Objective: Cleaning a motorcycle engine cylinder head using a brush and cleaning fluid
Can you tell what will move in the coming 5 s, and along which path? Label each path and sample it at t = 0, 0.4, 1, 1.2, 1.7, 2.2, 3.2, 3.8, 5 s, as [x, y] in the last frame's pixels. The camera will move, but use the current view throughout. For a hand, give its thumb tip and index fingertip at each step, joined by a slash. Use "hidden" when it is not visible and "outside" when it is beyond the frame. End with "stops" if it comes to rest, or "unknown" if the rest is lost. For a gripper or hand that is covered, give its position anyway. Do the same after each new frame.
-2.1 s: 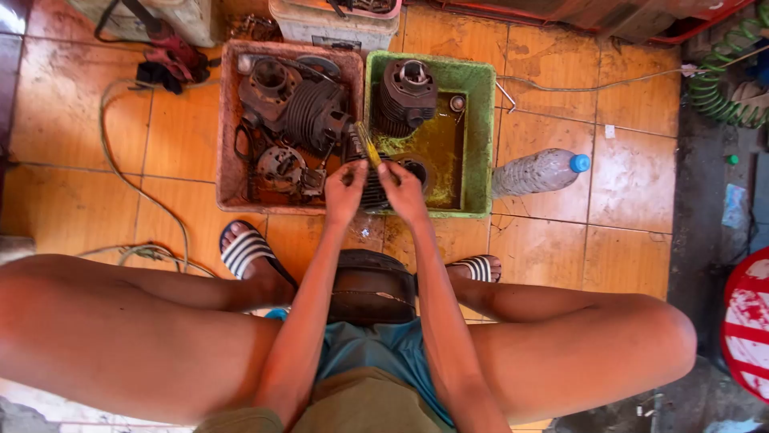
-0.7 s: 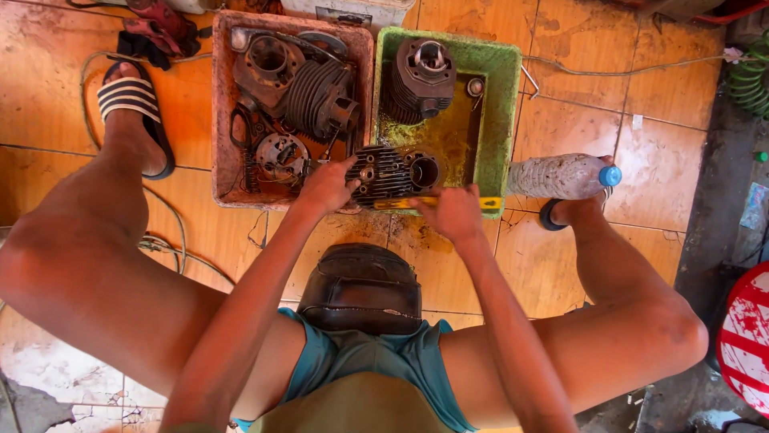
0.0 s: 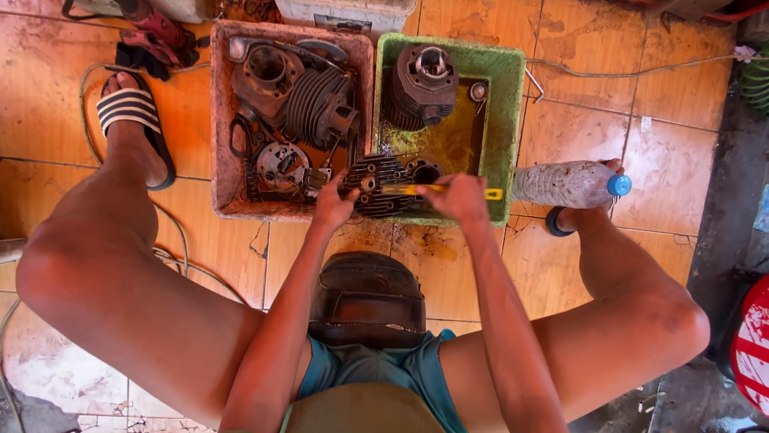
yellow-handled wire brush: [440, 191] [433, 195] [445, 196] [422, 201] [423, 205] [435, 203] [444, 205] [443, 210] [423, 219]
right hand: [415, 191]/[432, 195] [412, 193]/[427, 198] [428, 193]/[442, 201] [404, 200]/[416, 204] [403, 206]/[415, 208] [414, 203]/[429, 204] [422, 204]/[437, 205] [417, 211]/[433, 206] [402, 218]/[417, 218]

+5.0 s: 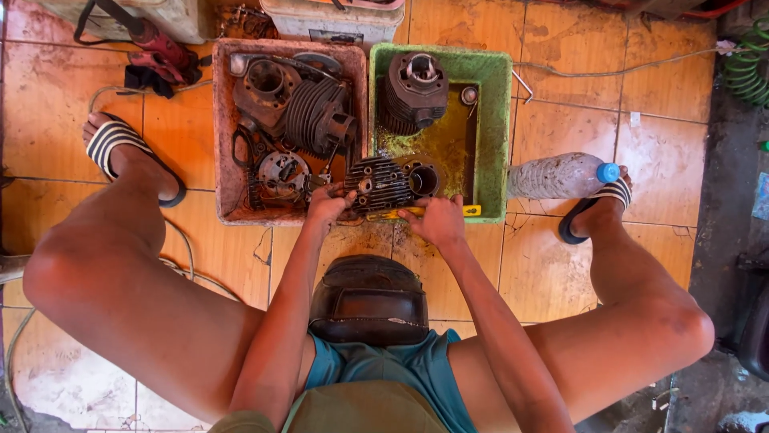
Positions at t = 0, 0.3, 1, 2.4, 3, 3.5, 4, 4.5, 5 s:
yellow-handled wire brush: [421, 213] [407, 218] [435, 210] [441, 206] [433, 208] [432, 207] [432, 206] [421, 213] [407, 215]
right hand: [400, 213]/[415, 213] [378, 222]/[397, 222] [412, 213]/[431, 210] [418, 210]/[435, 207] [411, 212]/[425, 204] [410, 212]/[427, 203] [409, 215]/[428, 207] [395, 217]/[415, 208] [385, 217]/[404, 204]

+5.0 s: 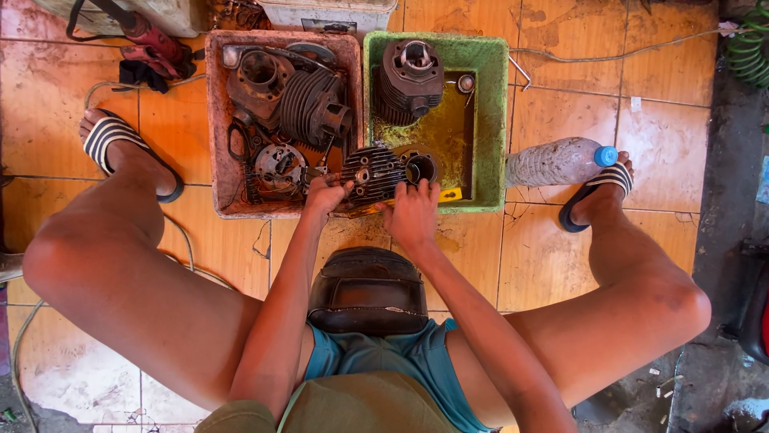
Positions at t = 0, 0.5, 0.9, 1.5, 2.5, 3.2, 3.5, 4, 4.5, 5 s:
yellow-handled wire brush: [402, 203] [431, 201] [436, 198] [442, 189] [422, 189] [413, 190] [424, 187] [412, 197] [432, 187] [428, 185]
right hand: [381, 206]/[400, 193] [409, 203]/[427, 200] [414, 201]/[433, 199] [417, 194]/[434, 191] [398, 192]/[415, 189] [387, 193]/[407, 188] [399, 192]/[418, 190] [386, 202]/[404, 195] [406, 188]/[426, 187] [409, 179]/[425, 180]

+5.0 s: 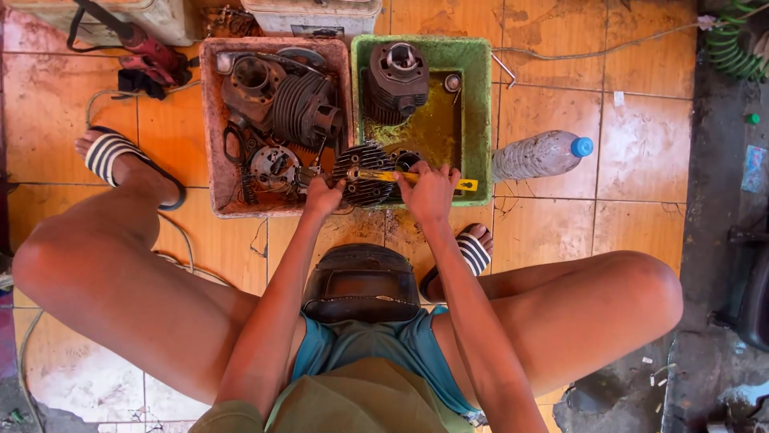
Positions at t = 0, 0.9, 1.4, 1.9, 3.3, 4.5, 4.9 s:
yellow-handled wire brush: [415, 179] [406, 176] [405, 168] [420, 172] [422, 165] [407, 181] [407, 177]
left hand: [345, 179]/[334, 179] [355, 186]/[337, 164] [344, 189]/[335, 166] [343, 180]/[335, 158] [368, 196]/[352, 148] stops
right hand: [397, 174]/[412, 175] [390, 170]/[402, 178] [385, 169]/[396, 171] [397, 178]/[412, 174] [406, 165]/[419, 169] [386, 182]/[400, 186] [391, 176]/[404, 179]

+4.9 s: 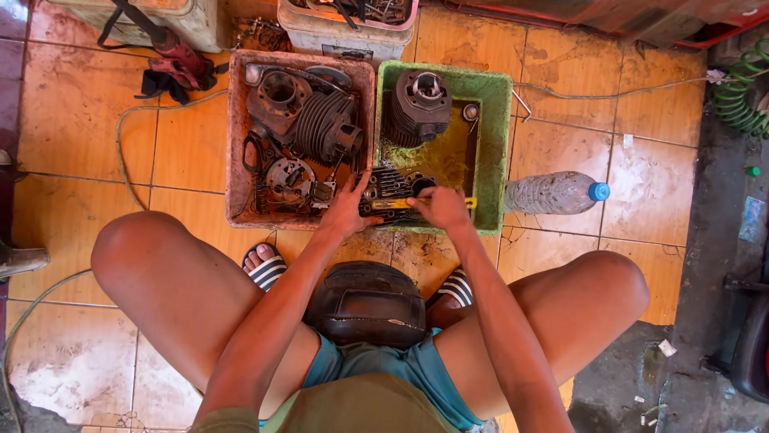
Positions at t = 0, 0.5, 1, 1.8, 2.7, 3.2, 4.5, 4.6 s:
yellow-handled wire brush: [421, 203] [435, 200] [438, 197] [428, 197] [449, 209] [426, 209] [434, 219] [439, 217]
right hand: [405, 202]/[416, 205] [421, 197]/[433, 200] [422, 192]/[440, 198] [410, 194]/[419, 199] [429, 210]/[447, 211] [414, 212]/[425, 209] [423, 224]/[437, 223] [431, 225]/[448, 222]

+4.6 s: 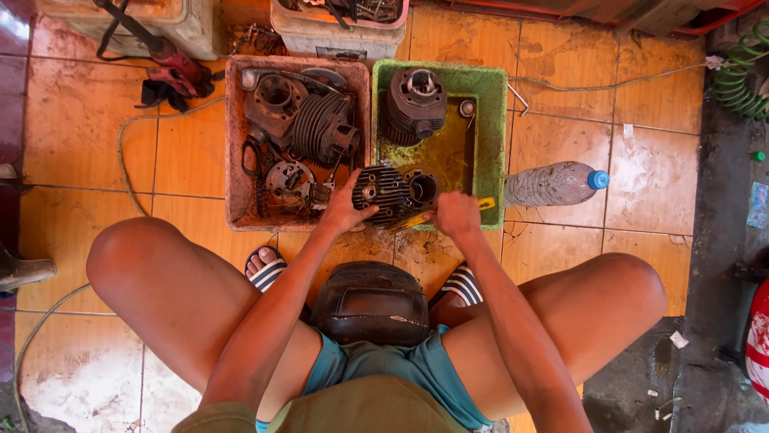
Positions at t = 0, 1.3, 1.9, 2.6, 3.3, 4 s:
yellow-handled wire brush: [440, 213] [438, 206] [437, 191] [430, 193] [407, 193] [432, 191]
left hand: [379, 208]/[358, 170] [381, 207]/[359, 169] [383, 211]/[363, 171] [392, 225]/[359, 179] [386, 226]/[349, 171] [380, 221]/[355, 174]
right hand: [432, 221]/[448, 218] [425, 210]/[435, 205] [431, 200]/[438, 197] [427, 209]/[433, 202] [398, 196]/[399, 190] [422, 196]/[430, 193]

